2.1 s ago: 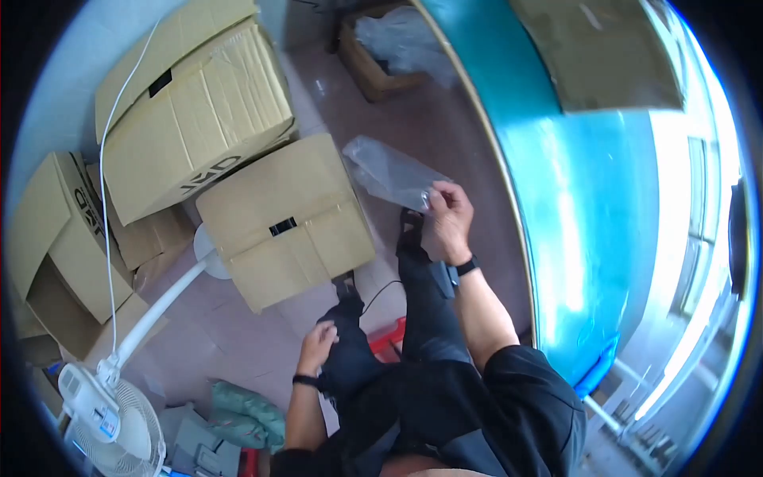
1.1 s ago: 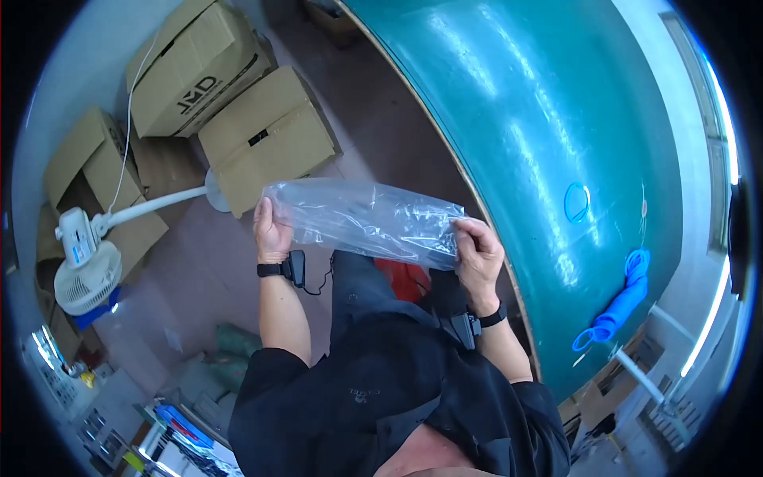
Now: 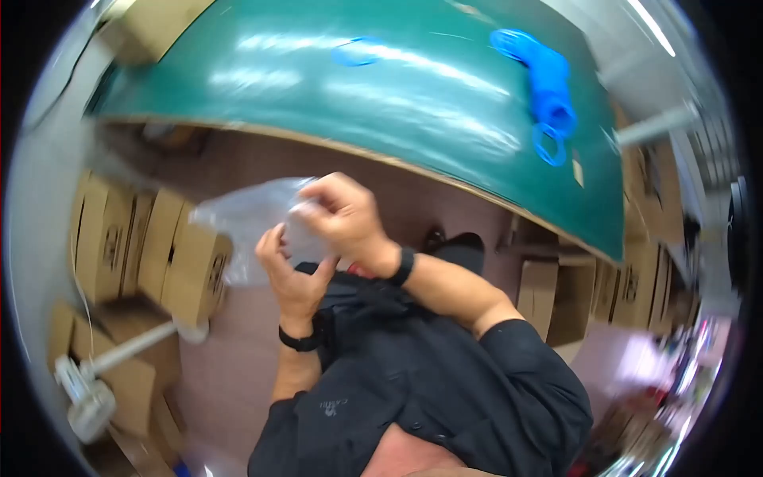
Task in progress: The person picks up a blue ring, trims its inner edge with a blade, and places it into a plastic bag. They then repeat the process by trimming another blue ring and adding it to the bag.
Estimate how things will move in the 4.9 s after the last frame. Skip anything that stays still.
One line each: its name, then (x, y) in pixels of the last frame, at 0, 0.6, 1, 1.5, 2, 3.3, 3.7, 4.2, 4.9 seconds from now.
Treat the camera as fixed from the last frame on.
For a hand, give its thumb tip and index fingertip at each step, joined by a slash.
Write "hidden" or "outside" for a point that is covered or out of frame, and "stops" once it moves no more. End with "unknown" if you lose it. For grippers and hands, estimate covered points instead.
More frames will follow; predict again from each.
clear plastic bag: (256, 224) (473, 207) (436, 112) (422, 112) (485, 125) (514, 188) (547, 188) (528, 210) (467, 221)
thin pale blue scraps: hidden (625, 152) (625, 152) (607, 132) (592, 139) hidden hidden hidden hidden
left hand: (309, 249)/(272, 233) (404, 218)/(425, 199) (407, 71)/(425, 57) (401, 86)/(413, 78) (479, 103)/(479, 99) (513, 262)/(520, 240) (501, 221)/(506, 199) (493, 191)/(492, 202) (438, 181)/(453, 207)
right hand: (301, 207)/(304, 195) (507, 232)/(526, 206) (606, 163)/(609, 160) (609, 135)/(612, 137) (573, 142)/(570, 139) (447, 175)/(461, 132) (520, 148)/(530, 127) (567, 207)/(535, 184) (516, 212)/(522, 201)

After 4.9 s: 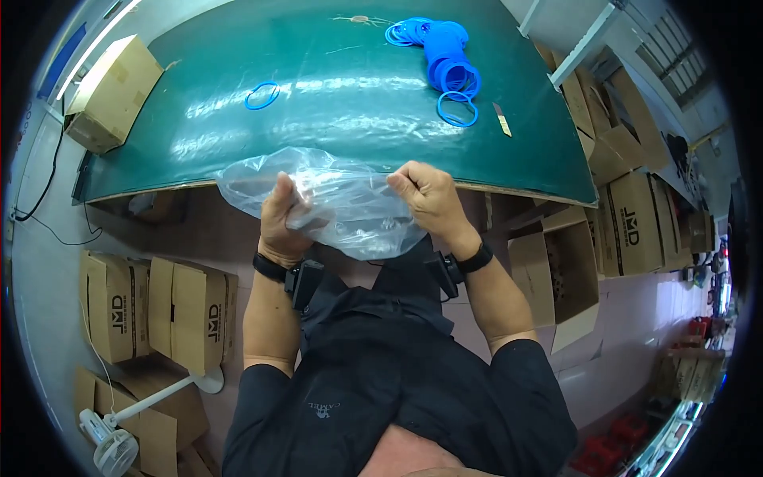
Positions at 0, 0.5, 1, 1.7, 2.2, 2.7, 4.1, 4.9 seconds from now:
clear plastic bag: (334, 203) (334, 198) (396, 145) (575, 94) (560, 91) (547, 87) (520, 69) (520, 69)
left hand: (289, 177)/(310, 194) (308, 210)/(311, 174) (329, 179)/(324, 157) (318, 267)/(311, 247) (320, 261)/(314, 246) (316, 260)/(311, 249) (378, 253)/(379, 250) (387, 211)/(385, 203)
right hand: (390, 179)/(400, 167) (391, 185)/(395, 189) (473, 100)/(459, 114) (585, 92)/(586, 97) (554, 88)/(557, 92) (545, 101)/(551, 108) (521, 146)/(527, 141) (522, 148)/(529, 141)

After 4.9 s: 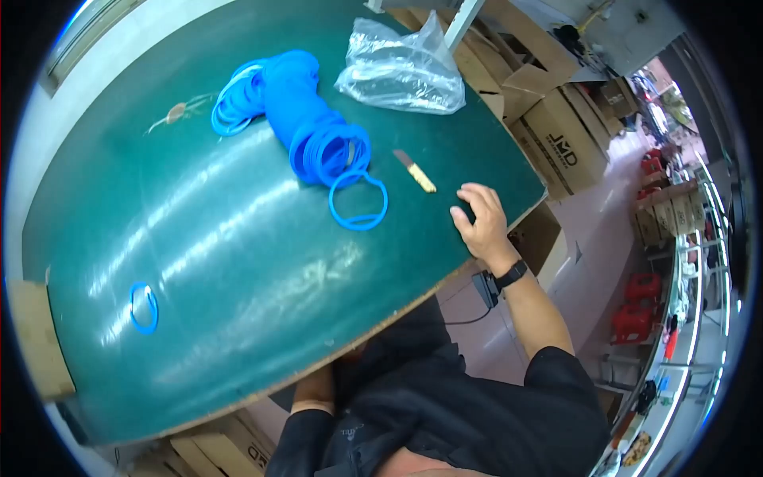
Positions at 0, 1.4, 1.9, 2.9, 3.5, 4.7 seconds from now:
blue ring: (359, 200) (359, 200) (359, 200) (359, 200) (358, 199) (337, 292)
blade with pale handle: (415, 171) (415, 171) (415, 171) (415, 171) (415, 171) (413, 196)
left hand: (332, 301)/(325, 290) (270, 330)/(257, 322) (266, 340)/(256, 331) (254, 396)/(251, 392) (309, 407)/(301, 392) (308, 304)/(307, 302)
right hand: (459, 208)/(464, 193) (420, 215)/(426, 198) (409, 200)/(413, 184) (395, 200)/(395, 189) (389, 190)/(391, 174) (412, 180)/(422, 173)

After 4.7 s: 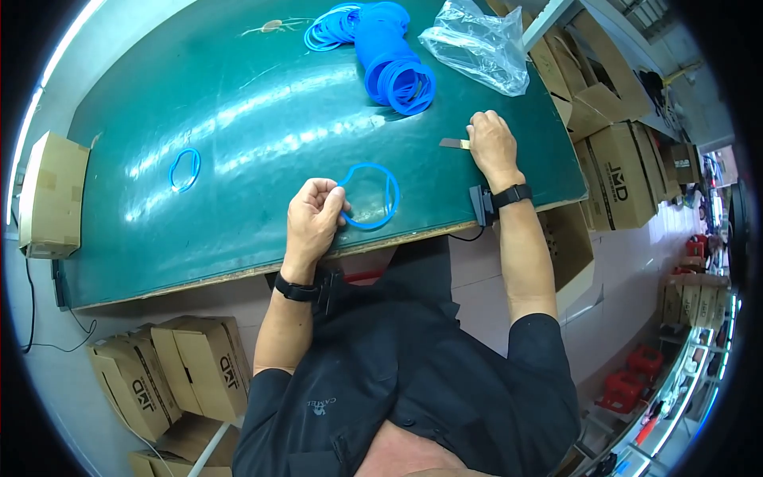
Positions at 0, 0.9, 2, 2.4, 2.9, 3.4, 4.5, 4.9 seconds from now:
clear plastic bag: (479, 48) (479, 48) (465, 14) (456, 16) (482, 40) stops
blade with pale handle: (463, 144) (464, 151) (469, 38) (469, 38) (498, 60) (507, 59) (381, 145) (381, 145)
small bunch of blue rings: hidden hidden hidden hidden hidden (413, 85) (408, 91) (528, 20)
right hand: (465, 128)/(476, 126) (473, 149)/(478, 146) (476, 49)/(479, 47) (475, 37)/(478, 39) (503, 67)/(503, 69) (511, 65)/(510, 61) (425, 81)/(425, 72) (536, 25)/(535, 23)

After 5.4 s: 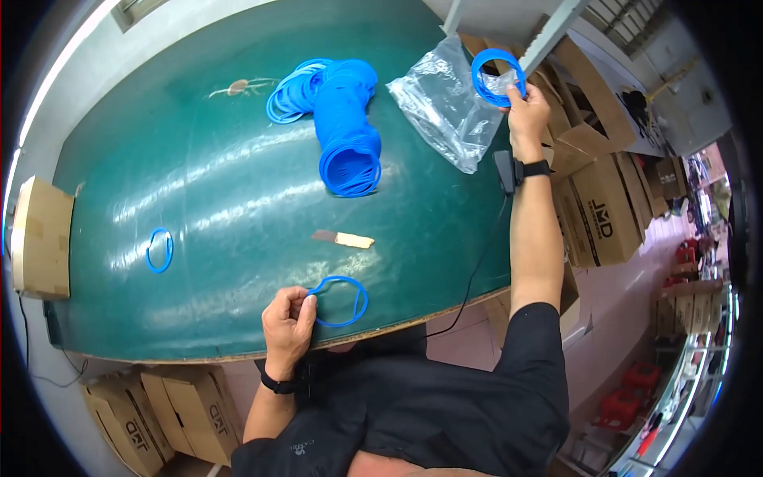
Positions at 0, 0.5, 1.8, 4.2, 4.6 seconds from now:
small bunch of blue rings: (498, 78) (364, 163) (349, 209) (354, 194) (358, 194)
right hand: (509, 84)/(509, 83) (373, 150)/(373, 141) (350, 205)/(343, 182) (364, 192)/(382, 152) (362, 178)/(377, 147)

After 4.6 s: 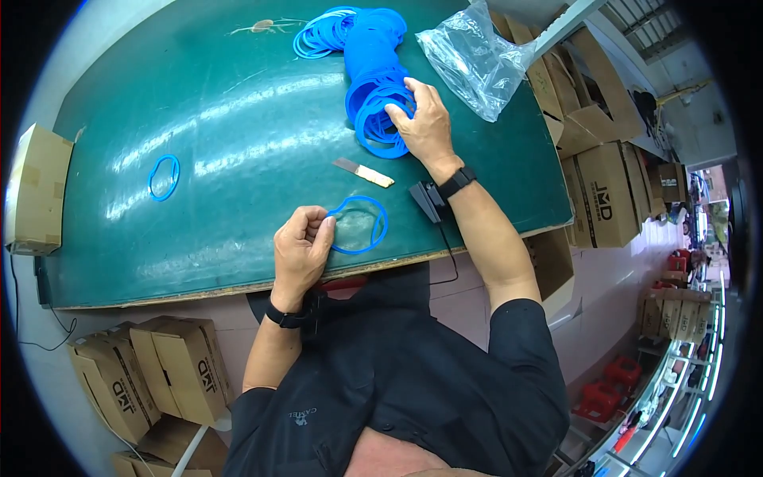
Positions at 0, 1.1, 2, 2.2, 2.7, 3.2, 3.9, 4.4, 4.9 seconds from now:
blue ring: (358, 224) (350, 220) (346, 232) (343, 230) (335, 227) (337, 231) (336, 231) (338, 229) (327, 226)
blade with pale handle: (364, 173) (361, 175) (352, 201) (345, 199) (333, 202) (328, 211) (328, 217) (331, 215) (355, 195)
left hand: (330, 218)/(326, 216) (323, 218)/(320, 217) (322, 214)/(321, 220) (319, 210)/(317, 216) (320, 214)/(320, 217) (322, 213)/(325, 216) (318, 213)/(322, 214) (317, 212)/(321, 213) (299, 214)/(302, 216)
right hand: (392, 106)/(410, 79) (378, 187)/(382, 181) (369, 204)/(366, 198) (363, 202)/(361, 196) (339, 213)/(343, 206) (336, 219)/(340, 217) (338, 224)/(343, 224) (341, 222)/(345, 221) (368, 199)/(370, 189)

